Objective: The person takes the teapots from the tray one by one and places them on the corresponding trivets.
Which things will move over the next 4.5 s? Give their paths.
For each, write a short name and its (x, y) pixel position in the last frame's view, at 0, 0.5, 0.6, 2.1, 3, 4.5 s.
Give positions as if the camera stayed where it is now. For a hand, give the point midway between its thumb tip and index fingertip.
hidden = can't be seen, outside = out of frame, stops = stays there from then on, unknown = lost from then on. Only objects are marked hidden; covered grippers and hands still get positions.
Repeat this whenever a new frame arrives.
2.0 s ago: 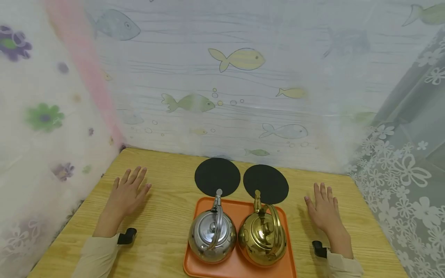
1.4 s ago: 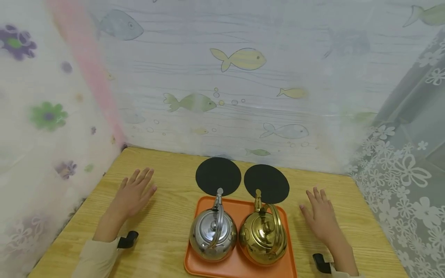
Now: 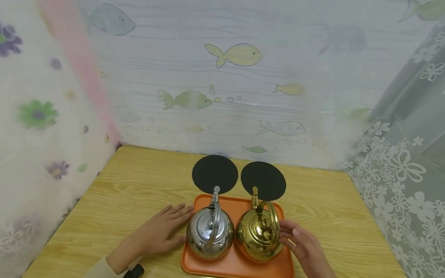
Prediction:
right hand: (284, 224) (276, 225) (275, 225) (271, 224) (271, 224) (272, 220)

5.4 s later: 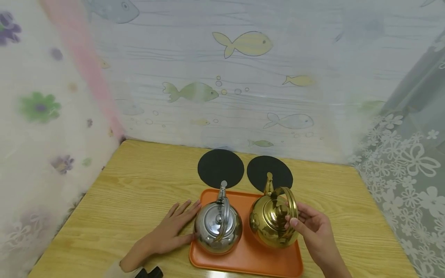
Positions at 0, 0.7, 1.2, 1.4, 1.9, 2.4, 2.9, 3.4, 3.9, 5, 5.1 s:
gold teapot: (274, 220) (276, 217) (276, 210) (276, 207) (274, 202) (272, 197) (271, 193) (272, 189) (271, 188) (271, 184) (271, 184)
right hand: (288, 211) (290, 206) (288, 198) (288, 196) (285, 191) (283, 186) (282, 179) (281, 174) (281, 171) (280, 166) (280, 166)

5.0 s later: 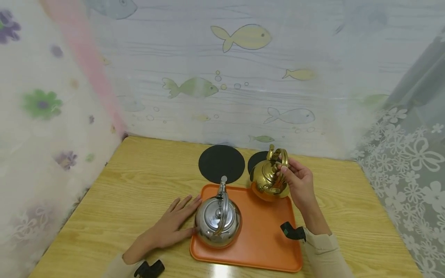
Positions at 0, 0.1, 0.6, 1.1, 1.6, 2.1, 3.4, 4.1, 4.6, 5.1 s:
gold teapot: (270, 179) (270, 179) (270, 175) (271, 172) (272, 168) stops
right hand: (279, 162) (279, 161) (280, 157) (280, 154) (281, 150) (282, 147) (282, 148) (285, 151) (274, 160) (238, 188)

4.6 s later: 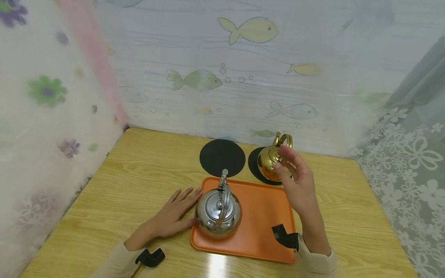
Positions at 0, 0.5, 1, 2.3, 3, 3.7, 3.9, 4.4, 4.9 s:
right hand: (276, 155) (240, 181) (236, 194) (221, 196) (222, 195) (217, 197) (216, 198) (223, 197) (228, 202)

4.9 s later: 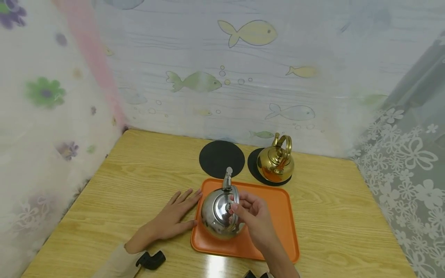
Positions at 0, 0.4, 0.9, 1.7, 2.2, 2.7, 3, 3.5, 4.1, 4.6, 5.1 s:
silver teapot: (224, 214) (224, 221) (228, 227) (237, 220) (239, 208) (239, 196) (238, 191) (238, 187) (237, 178) (235, 172) (232, 165)
right hand: (228, 203) (232, 212) (240, 220) (250, 214) (250, 202) (249, 190) (247, 184) (247, 179) (247, 167) (245, 159) (241, 151)

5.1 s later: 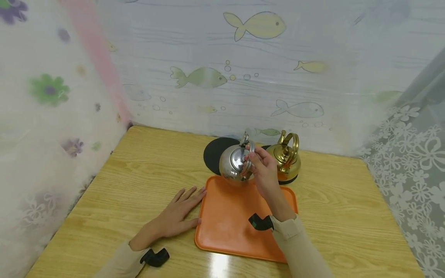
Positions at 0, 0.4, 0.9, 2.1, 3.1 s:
silver teapot: (237, 164) (232, 156) (227, 151) stops
right hand: (246, 149) (237, 137) (228, 131) stops

